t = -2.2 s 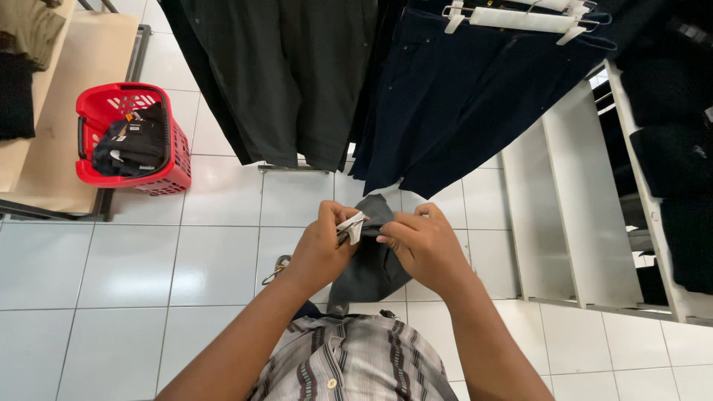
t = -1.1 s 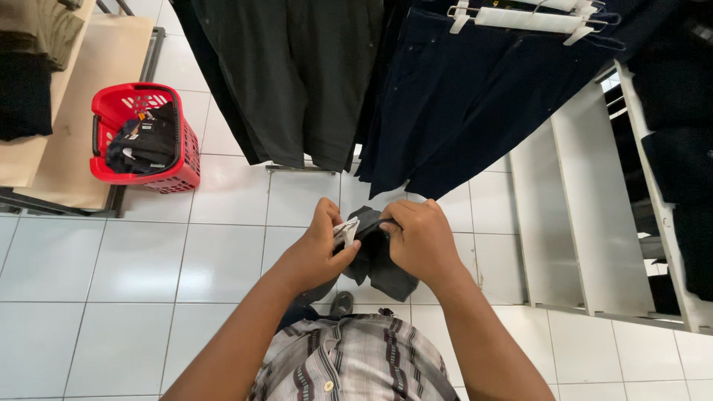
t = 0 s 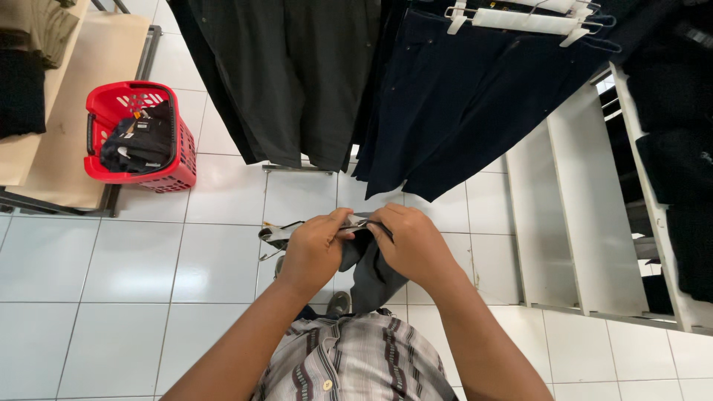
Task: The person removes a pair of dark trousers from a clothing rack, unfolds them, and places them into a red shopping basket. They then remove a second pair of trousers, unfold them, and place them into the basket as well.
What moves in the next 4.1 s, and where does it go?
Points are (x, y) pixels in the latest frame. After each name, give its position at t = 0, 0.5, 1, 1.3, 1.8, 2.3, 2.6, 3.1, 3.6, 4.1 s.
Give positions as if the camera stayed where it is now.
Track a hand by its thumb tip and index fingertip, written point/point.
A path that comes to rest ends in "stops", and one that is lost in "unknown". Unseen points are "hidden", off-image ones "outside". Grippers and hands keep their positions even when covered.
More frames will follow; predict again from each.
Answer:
dark grey trousers: (370, 265) (369, 259) (383, 245) (359, 229) (331, 217) (345, 223) (342, 216) (335, 230) (334, 235) (290, 227)
white clip hanger: (306, 228) (328, 222) (348, 214) (356, 195) (348, 172) (352, 188) (347, 179) (340, 195) (357, 201) (334, 211)
left hand: (351, 230)/(352, 213) (233, 227)/(243, 196) (276, 216)/(276, 200) (236, 169)/(251, 167) (197, 143)/(216, 139) (223, 147)/(227, 146) (223, 148)/(221, 144) (271, 208)/(253, 181) (293, 222)/(281, 214) (266, 220)/(254, 211)
right hand: (371, 225)/(371, 222) (394, 221)/(388, 221) (447, 210)/(442, 210) (455, 204)/(453, 203) (466, 196)/(469, 199) (466, 194)/(467, 195) (459, 199)/(462, 200) (448, 208)/(444, 213) (423, 210)/(432, 187) (353, 181)/(337, 201)

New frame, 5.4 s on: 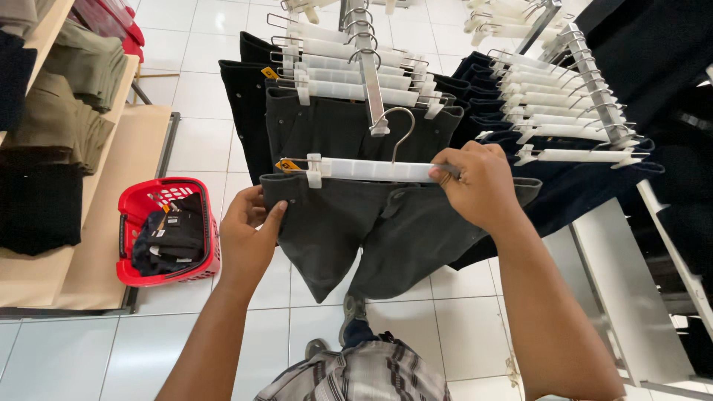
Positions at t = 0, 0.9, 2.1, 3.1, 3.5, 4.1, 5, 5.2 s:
dark grey trousers: (373, 223) (354, 207) (359, 219) (361, 218) (371, 229) (389, 252) (404, 330) (407, 335)
white clip hanger: (384, 170) (369, 161) (369, 161) (369, 161) (369, 161) hidden hidden hidden
left hand: (282, 206)/(271, 192) (283, 212)/(280, 208) (355, 225)/(348, 216) (314, 266)/(313, 271) (344, 316)/(348, 313) (358, 361)/(363, 349) outside outside
right hand: (427, 171)/(434, 174) (426, 209)/(469, 174) (429, 262)/(424, 255) (439, 280)/(433, 286) (399, 329)/(400, 325) (416, 361)/(413, 355) outside outside

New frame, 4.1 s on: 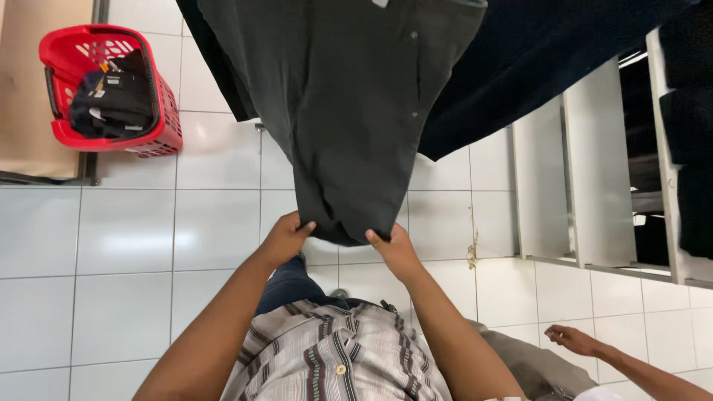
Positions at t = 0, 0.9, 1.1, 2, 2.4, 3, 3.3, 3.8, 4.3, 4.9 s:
dark grey trousers: (351, 111) (354, 185) (357, 191) (332, 208) (311, 232) (297, 295) (315, 309) (290, 320) (276, 318) (269, 331)
left hand: (312, 224)/(319, 214) (316, 276)/(321, 270) (337, 314)/(335, 298) (292, 326)/(295, 307) (252, 342)/(256, 332) (257, 381)/(260, 368) outside/(280, 386) (251, 399)/(262, 372) (232, 395)/(254, 360) (226, 400)/(250, 373)
right hand: (371, 226)/(370, 222) (410, 275)/(399, 267) (391, 308)/(386, 288) (342, 327)/(355, 292) (361, 313)/(352, 314) (341, 373)/(335, 382) outside/(331, 394) outside/(323, 388) outside outside

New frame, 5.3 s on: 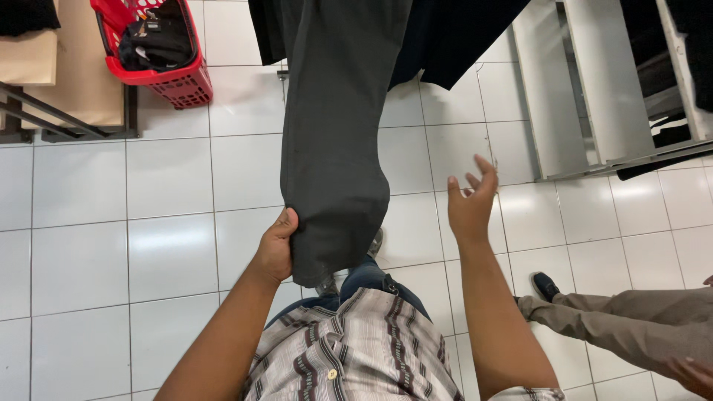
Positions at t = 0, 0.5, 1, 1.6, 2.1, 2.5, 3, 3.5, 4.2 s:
dark grey trousers: (334, 128) (338, 132) (336, 126) (347, 123) (347, 123) (343, 117) (342, 105) (377, 62) outside
left hand: (294, 208)/(309, 194) (301, 208)/(318, 195) (310, 193)/(319, 179) (327, 203)/(333, 188) (327, 206)/(335, 192) (318, 206)/(324, 190) (309, 198)/(313, 206) (338, 196)/(335, 196) (318, 140)/(322, 139)
right hand: (449, 182)/(463, 160) (368, 212)/(371, 211) (421, 199)/(417, 197) (366, 237)/(363, 233) (371, 227)/(373, 228) (422, 205)/(407, 205) (395, 196)/(392, 208) (416, 192)/(412, 194) (449, 137)/(442, 135)

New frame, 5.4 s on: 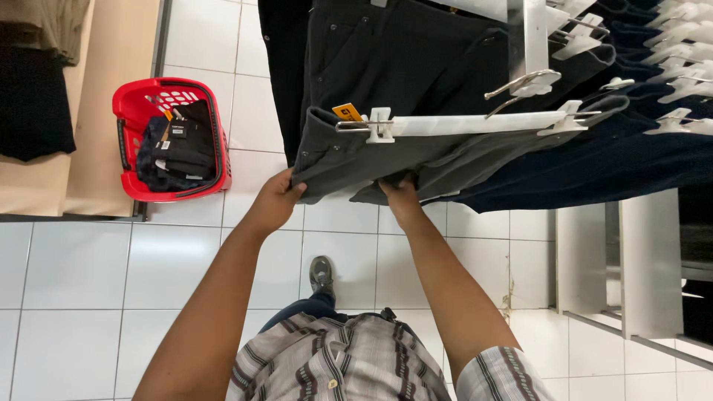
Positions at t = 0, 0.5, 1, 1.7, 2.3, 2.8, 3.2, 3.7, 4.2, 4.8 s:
dark grey trousers: (396, 158) (378, 179) (364, 189) (389, 259) (386, 281) (382, 302) (374, 358) (360, 376) outside outside
left hand: (307, 181)/(315, 167) (288, 227)/(294, 221) (283, 253)/(289, 241) (347, 346)/(343, 326) (362, 384)/(367, 380) outside/(382, 394) outside outside outside outside
right hand: (378, 175)/(394, 167) (367, 216)/(375, 201) (390, 255)/(383, 247) (452, 328)/(443, 332) (447, 365)/(443, 367) outside/(423, 389) outside outside outside outside

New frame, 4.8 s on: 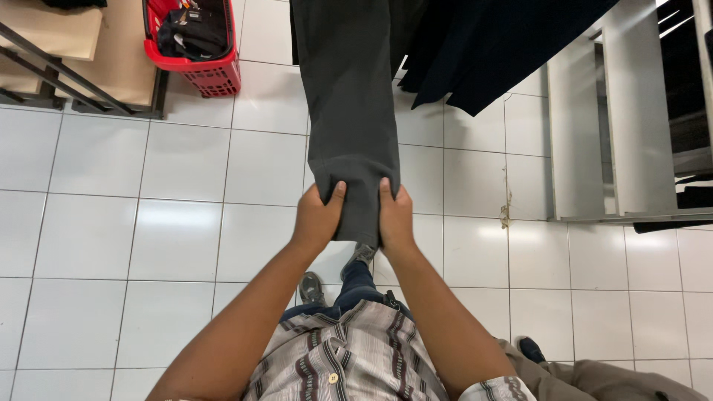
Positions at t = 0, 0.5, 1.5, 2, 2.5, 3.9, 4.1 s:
dark grey trousers: (351, 111) (348, 80) outside outside outside outside outside
left hand: (341, 179)/(343, 193) (341, 184)/(328, 177) (331, 116)/(332, 113) outside outside outside outside
right hand: (379, 175)/(370, 188) (387, 190)/(388, 184) (411, 108)/(401, 108) outside outside outside outside

